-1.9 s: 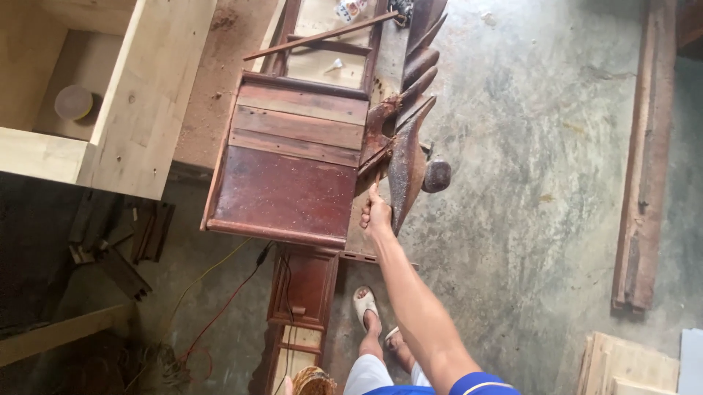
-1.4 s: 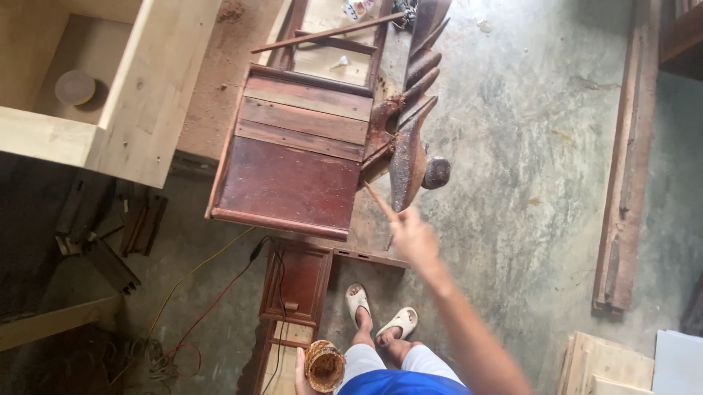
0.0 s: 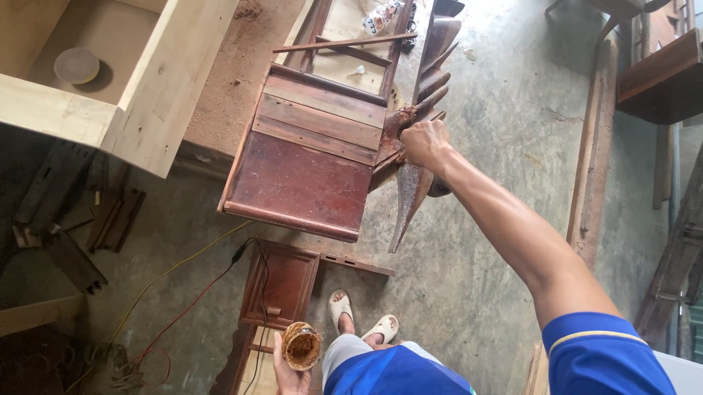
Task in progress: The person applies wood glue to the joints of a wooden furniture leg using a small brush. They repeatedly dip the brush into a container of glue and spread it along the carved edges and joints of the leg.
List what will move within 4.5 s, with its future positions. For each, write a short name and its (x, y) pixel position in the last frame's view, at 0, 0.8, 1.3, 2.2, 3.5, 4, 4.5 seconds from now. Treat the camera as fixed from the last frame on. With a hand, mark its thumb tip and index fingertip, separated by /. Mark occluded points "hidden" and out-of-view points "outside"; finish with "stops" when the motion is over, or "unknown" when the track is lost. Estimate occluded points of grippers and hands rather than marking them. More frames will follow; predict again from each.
small round jar of brown glue: (301, 346) (304, 349) (362, 352) (402, 336) (472, 292) (483, 266) (521, 243)
thin wooden glue applicator stick: (398, 156) (396, 155) (402, 153) (413, 122) (435, 124) (453, 117) (435, 113)
left hand: (275, 335)/(299, 327) (277, 341)/(302, 331) (335, 353)/(351, 338) (378, 344)/(391, 323) (453, 307)/(453, 283) (467, 279)/(465, 265) (510, 263)/(498, 240)
right hand: (425, 139)/(423, 153) (427, 142)/(421, 153) (420, 129)/(424, 136) (418, 120)/(426, 125) (453, 121)/(452, 130) (463, 106)/(437, 114) (435, 109)/(429, 120)

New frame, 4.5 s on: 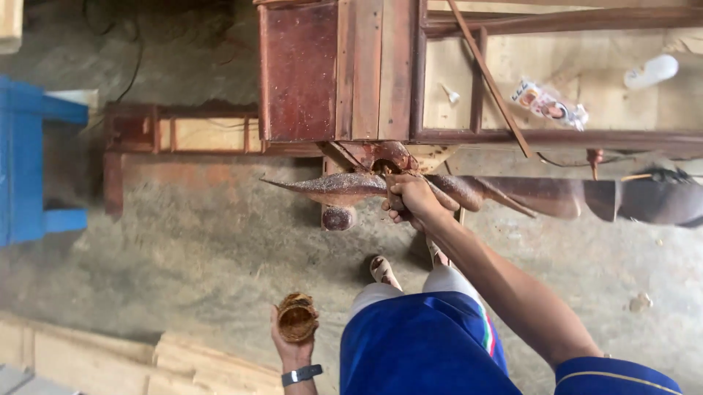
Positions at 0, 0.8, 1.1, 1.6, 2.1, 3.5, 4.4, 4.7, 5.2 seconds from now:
small round jar of brown glue: (297, 318) (353, 350) (362, 349) (366, 351) (365, 350) (401, 324) (429, 211) (429, 220) (440, 203)
thin wooden glue applicator stick: (394, 192) (371, 169) (407, 176) (365, 174) (421, 167) (472, 131) (527, 167) (506, 191) (517, 185)
left hand: (272, 304)/(300, 297) (323, 342)/(351, 328) (331, 341)/(359, 327) (336, 345)/(362, 331) (336, 341)/(360, 327) (375, 319)/(395, 302) (394, 215)/(409, 197) (393, 213)/(413, 198) (407, 197)/(408, 189)
right hand: (399, 191)/(385, 187) (374, 160)/(365, 165) (405, 162)/(409, 163) (365, 158)/(355, 175) (416, 160)/(395, 162) (501, 132)/(453, 129) (550, 178)/(534, 170) (512, 205)/(500, 198) (537, 202)/(523, 195)

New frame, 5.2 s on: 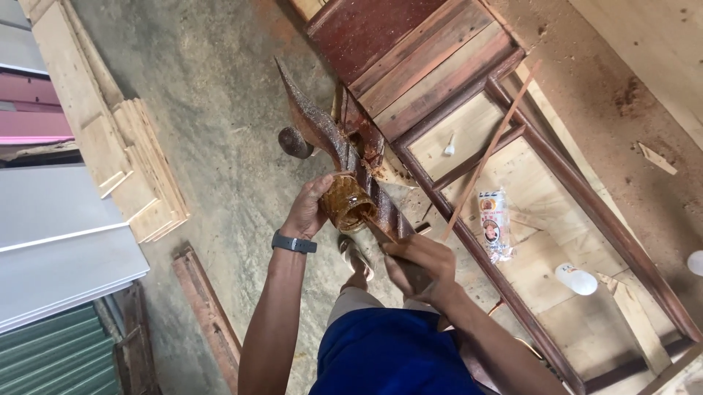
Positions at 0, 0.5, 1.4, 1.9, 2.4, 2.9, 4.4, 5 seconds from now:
small round jar of brown glue: (347, 203) (382, 219) outside outside (498, 373) (490, 367) (483, 363) (483, 363)
thin wooden glue applicator stick: (390, 242) (410, 271) outside outside outside outside outside outside
left hand: (330, 175)/(341, 172) (365, 200)/(386, 188) outside outside (496, 355)/(504, 349) (489, 349)/(498, 349) (479, 344)/(494, 348) (483, 347)/(491, 346)
right hand: (386, 264)/(385, 252) (434, 291)/(426, 277) outside outside outside outside outside outside

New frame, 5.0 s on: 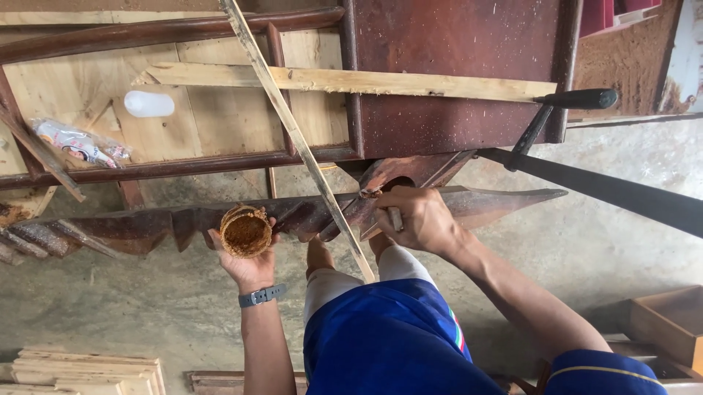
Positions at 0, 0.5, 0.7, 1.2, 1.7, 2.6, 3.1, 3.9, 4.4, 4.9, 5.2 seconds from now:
small round jar of brown glue: (246, 232) (242, 233) (241, 233) (244, 230) (246, 222) (329, 353) (400, 377) (434, 384) (444, 382) (449, 372) (452, 370)
thin wooden glue applicator stick: (387, 208) (414, 189) (399, 199) (397, 206) (401, 201) (453, 195) (442, 192) (396, 177) (398, 177) (388, 186) (417, 182)
left hand: (209, 229)/(247, 212) (207, 231)/(245, 212) (209, 232)/(242, 211) (209, 232)/(243, 213) (207, 225)/(242, 206) (309, 365)/(307, 340) outside/(385, 357) outside/(416, 368) outside/(426, 366) (440, 394)/(431, 357) (443, 392)/(434, 355)
right hand: (380, 216)/(379, 215) (409, 196)/(410, 192) (381, 203)/(387, 199) (379, 207)/(385, 206) (383, 190)/(388, 200) (436, 194)/(430, 186) (443, 197)/(437, 194) (395, 158)/(412, 162) (397, 170)/(400, 175) (387, 185)/(393, 190) (409, 177)/(420, 188)

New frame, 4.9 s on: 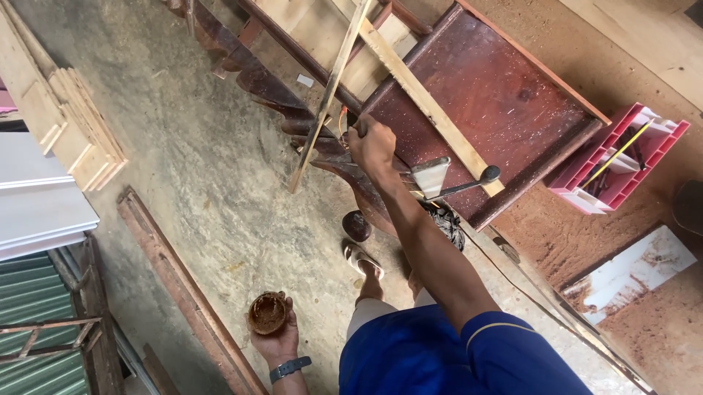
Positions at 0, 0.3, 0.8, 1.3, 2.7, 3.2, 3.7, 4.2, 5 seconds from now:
small round jar of brown glue: (268, 314) (271, 317) (295, 267) (328, 195) (334, 184) (335, 175) (317, 187) (302, 230) (302, 259)
thin wooden glue applicator stick: (356, 134) (372, 149) (373, 168) (371, 222) (364, 217) (380, 201) (376, 174) (370, 173) (372, 149)
left hand: (247, 314)/(270, 295) (250, 318)/(273, 298) (269, 259)/(290, 249) (303, 178)/(316, 177) (307, 174)/(317, 154) (308, 164)/(322, 161) (287, 178)/(305, 176) (275, 225)/(291, 220) (276, 258)/(291, 247)
right hand: (357, 135)/(355, 137) (372, 143)/(370, 151) (366, 170)/(363, 161) (372, 233)/(374, 225) (379, 217)/(375, 223) (408, 213)/(401, 215) (372, 173)/(378, 171) (353, 176)/(361, 172) (368, 149)/(372, 158)

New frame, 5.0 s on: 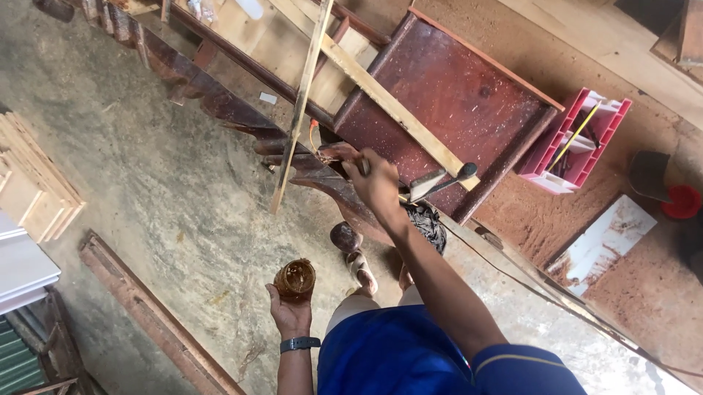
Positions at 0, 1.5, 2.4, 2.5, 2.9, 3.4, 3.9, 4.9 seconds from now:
small round jar of brown glue: (294, 281) (299, 299) (294, 298) (294, 299) (293, 302) (291, 314) (289, 311) (285, 322)
thin wooden glue applicator stick: (351, 162) (364, 193) (356, 189) (354, 188) (333, 164) (326, 153) (321, 159) (321, 148)
left hand: (268, 285)/(282, 271) (273, 304)/(287, 290) (269, 303)/(281, 290) (270, 304)/(280, 291) (267, 307)/(280, 293) (265, 322)/(279, 306) (264, 320)/(278, 306) (261, 332)/(274, 317)
right hand: (347, 163)/(352, 172) (364, 190)/(364, 186) (356, 185)/(357, 186) (349, 183)/(352, 185) (323, 166)/(323, 154) (333, 157)/(323, 151) (319, 162)/(312, 164) (323, 152)/(316, 157)

